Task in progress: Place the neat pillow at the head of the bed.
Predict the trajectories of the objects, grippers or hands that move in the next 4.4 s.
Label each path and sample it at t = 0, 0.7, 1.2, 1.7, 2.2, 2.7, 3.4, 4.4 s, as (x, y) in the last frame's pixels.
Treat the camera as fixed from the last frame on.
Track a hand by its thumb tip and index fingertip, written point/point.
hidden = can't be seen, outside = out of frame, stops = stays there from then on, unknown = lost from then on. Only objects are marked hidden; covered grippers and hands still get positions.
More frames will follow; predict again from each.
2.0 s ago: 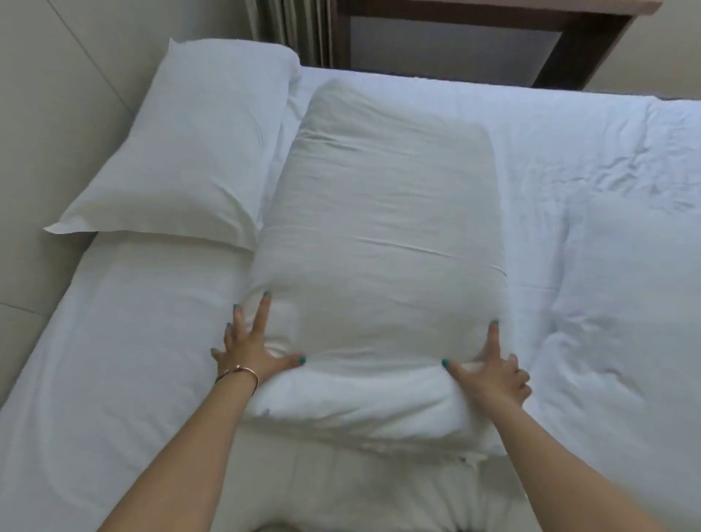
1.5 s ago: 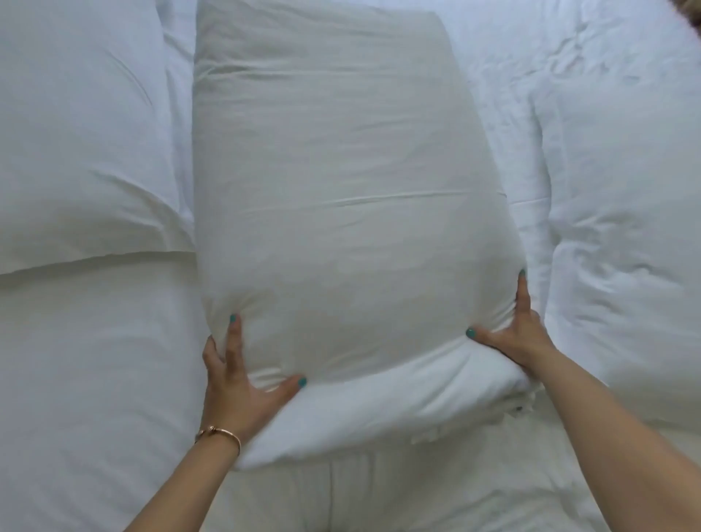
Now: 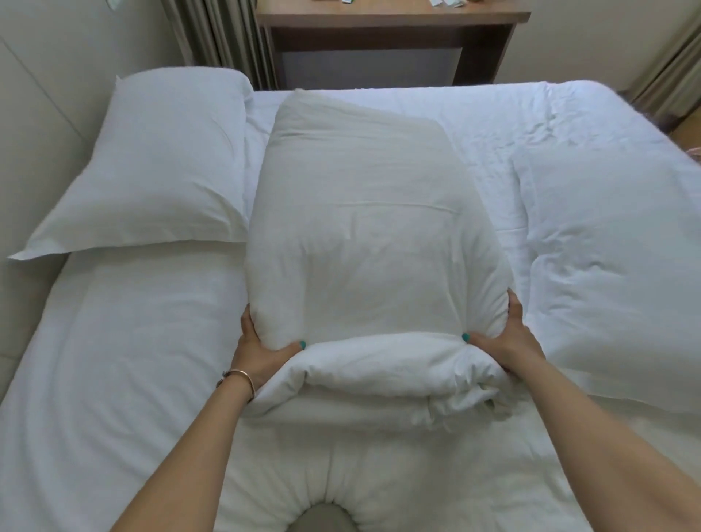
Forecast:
folded white duvet: (375, 263) (413, 425) (415, 422) (436, 514) outside outside (442, 504) outside
left hand: (306, 344)/(254, 299) outside outside/(278, 530) outside outside outside/(253, 480) (336, 516)/(261, 444) unknown
right hand: (462, 334)/(508, 288) (534, 515)/(562, 451) (533, 508)/(561, 446) outside outside (593, 517)/(592, 423) (534, 476)/(587, 412) outside

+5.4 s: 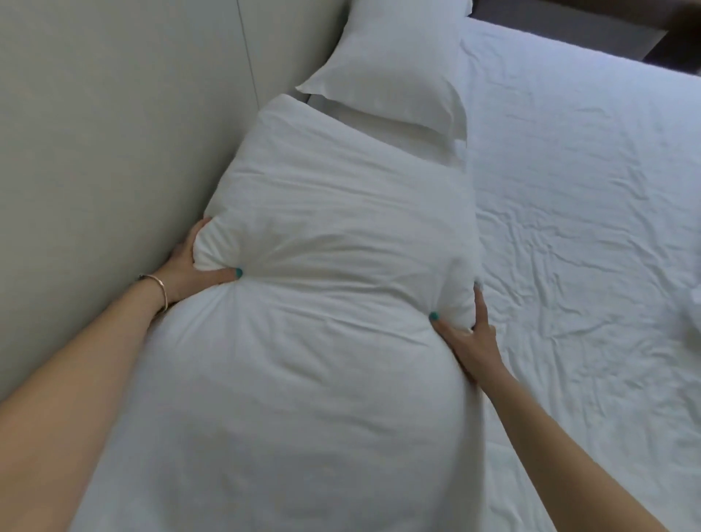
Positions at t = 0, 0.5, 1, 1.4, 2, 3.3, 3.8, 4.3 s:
folded white duvet: (323, 324) (304, 321) (288, 305) (273, 310) stops
white pillow: (694, 307) (694, 307) (694, 307) (694, 307) (694, 307) outside (686, 442) (660, 447)
left hand: (241, 274)/(219, 218) (339, 327)/(311, 284) outside/(346, 503) (439, 517)/(403, 477) (570, 436)/(556, 431) outside outside outside
right hand: (430, 314)/(474, 278) (376, 343)/(385, 306) (419, 521)/(416, 453) (447, 501)/(425, 446) (591, 442)/(573, 403) outside outside outside

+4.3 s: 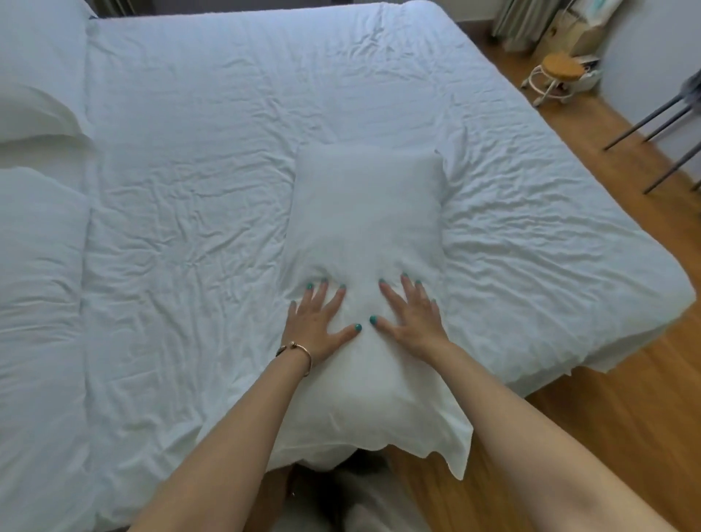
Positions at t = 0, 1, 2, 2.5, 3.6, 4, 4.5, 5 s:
white pillow: (367, 296) (381, 205) outside outside outside outside (16, 497) (16, 497)
white pillow: (42, 71) (42, 71) (42, 71) (42, 71) (42, 71) (42, 71) (42, 71) (15, 89)
left hand: (358, 323)/(341, 284) (333, 240)/(284, 233) outside outside outside outside outside outside
right hand: (373, 317)/(383, 281) (398, 237)/(428, 221) outside outside outside outside outside (32, 104)/(29, 84)

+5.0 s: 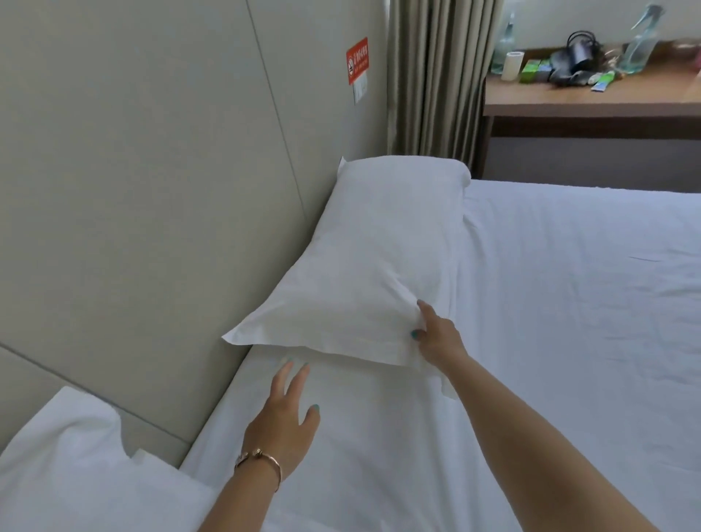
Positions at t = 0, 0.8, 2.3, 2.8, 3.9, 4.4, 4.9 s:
white pillow: (378, 263) (430, 360) hidden hidden hidden hidden hidden
left hand: (312, 402)/(305, 362) (379, 395)/(358, 357) unknown
right hand: (418, 330)/(422, 297) (517, 446)/(539, 492) unknown

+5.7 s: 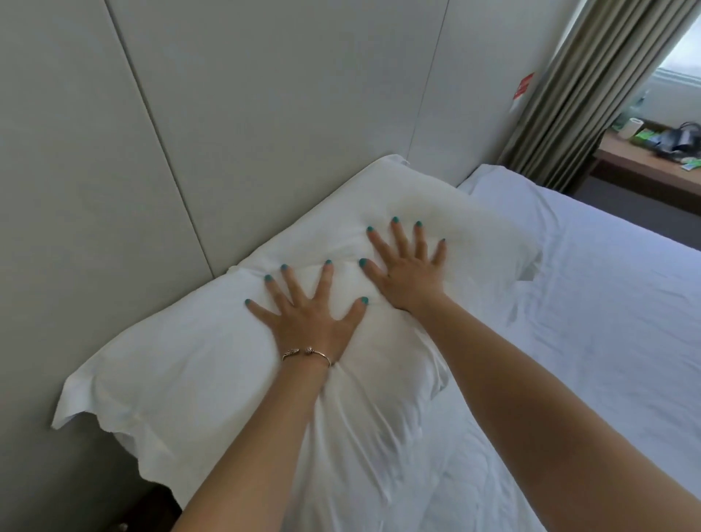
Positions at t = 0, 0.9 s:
white pillow: (307, 329) (334, 350)
left hand: (363, 296)/(324, 261) (426, 362)/(405, 310)
right hand: (365, 260)/(376, 226) (441, 403)/(443, 359)

